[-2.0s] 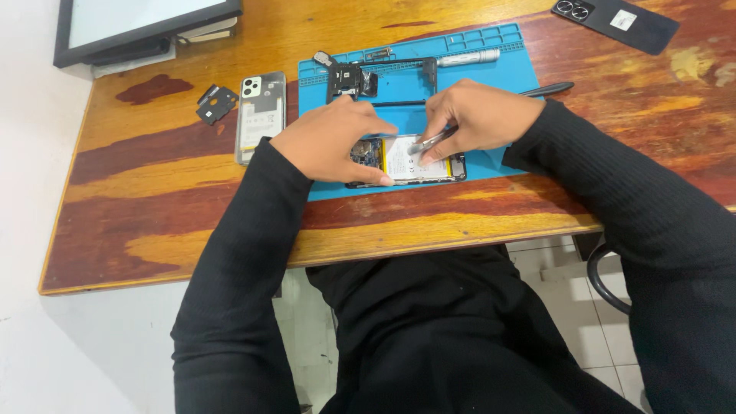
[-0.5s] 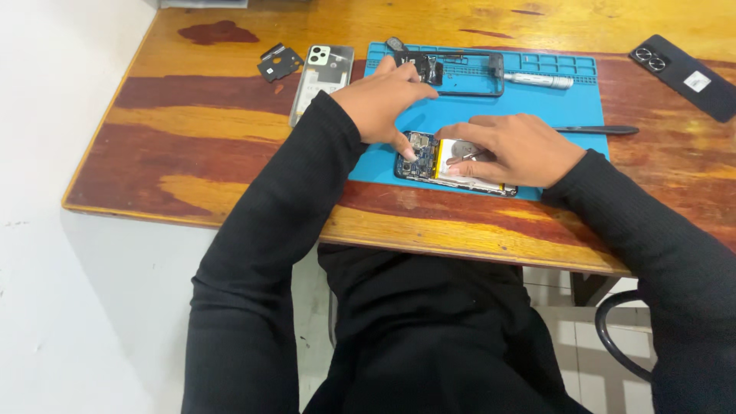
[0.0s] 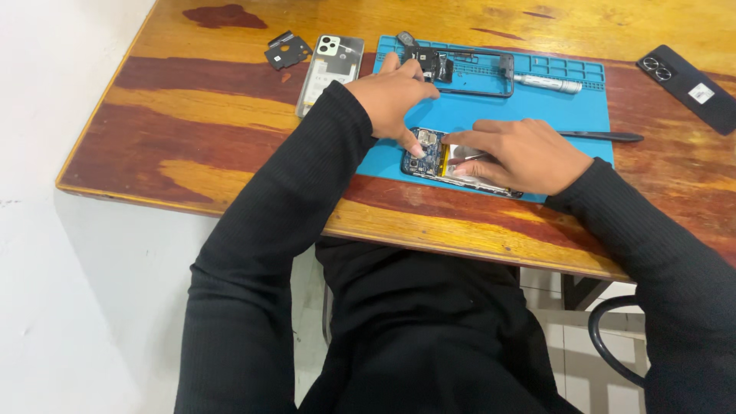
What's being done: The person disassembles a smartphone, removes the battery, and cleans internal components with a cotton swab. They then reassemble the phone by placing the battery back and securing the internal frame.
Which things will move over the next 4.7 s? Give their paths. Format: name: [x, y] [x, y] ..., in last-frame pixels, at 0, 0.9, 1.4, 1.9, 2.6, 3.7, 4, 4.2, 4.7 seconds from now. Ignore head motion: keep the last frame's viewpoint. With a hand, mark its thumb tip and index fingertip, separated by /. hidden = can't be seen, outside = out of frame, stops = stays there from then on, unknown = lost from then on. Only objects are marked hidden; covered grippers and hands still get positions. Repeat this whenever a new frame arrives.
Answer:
thin silver metal pry tool: [474, 158] [508, 160] [506, 165] [491, 164] [592, 89] [586, 104] [598, 104] stops
left hand: [413, 160]/[434, 94] [404, 160]/[424, 96] [404, 159]/[424, 98] [407, 158]/[420, 94] [439, 144]/[442, 94] [413, 100]/[409, 84] [415, 95]/[418, 67] [422, 102]/[419, 23] [425, 96]/[425, 32]
right hand: [459, 174]/[447, 140] [448, 171]/[440, 131] [443, 176]/[439, 148] [447, 193]/[437, 163] [519, 92]/[535, 102] [501, 118]/[521, 112] stops

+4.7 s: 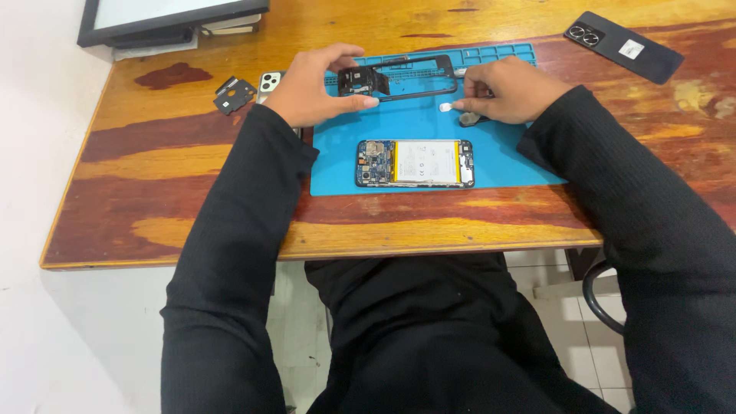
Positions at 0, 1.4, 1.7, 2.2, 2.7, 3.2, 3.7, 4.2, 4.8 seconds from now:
black plastic phone midframe: [397, 78] [417, 62] [423, 55] [423, 44] [435, 61] [430, 141] [418, 162] stops
left hand: [375, 108]/[363, 49] [409, 132]/[411, 65] [414, 138]/[415, 65] [418, 131]/[409, 51] [388, 129]/[391, 41] [376, 184]/[398, 118] [367, 199]/[387, 136] stops
right hand: [452, 111]/[473, 102] [416, 124]/[417, 123] [420, 118]/[421, 114] [428, 114]/[427, 97] [484, 83]/[468, 46] [452, 120]/[457, 117] [445, 136]/[462, 141] [445, 164]/[452, 140] [451, 203]/[455, 142]

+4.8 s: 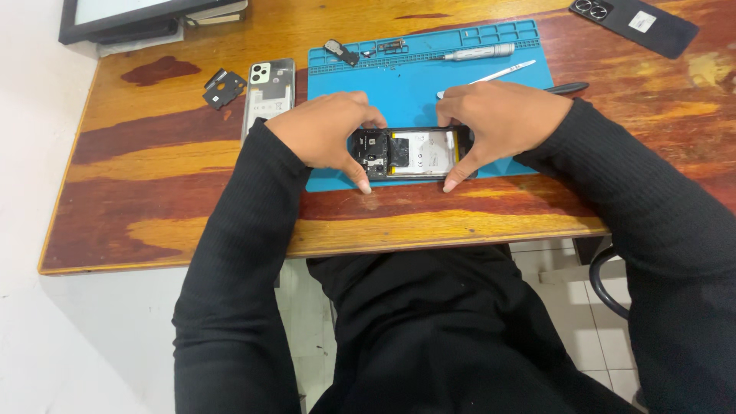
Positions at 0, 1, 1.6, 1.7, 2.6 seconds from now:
opened smartphone with white battery: [414, 154] [415, 154] [416, 152] [417, 152] [409, 36]
black plastic phone midframe: [413, 153] [414, 153] [414, 150] [416, 150] [406, 36]
left hand: [364, 194]/[380, 127] [379, 148]/[380, 143] [395, 140]/[407, 119] [392, 144]/[405, 118] [365, 18]/[365, 4]
right hand: [452, 192]/[455, 128] [453, 193]/[456, 133] [448, 188]/[458, 125] [448, 190]/[452, 117] [474, 32]/[466, 41]

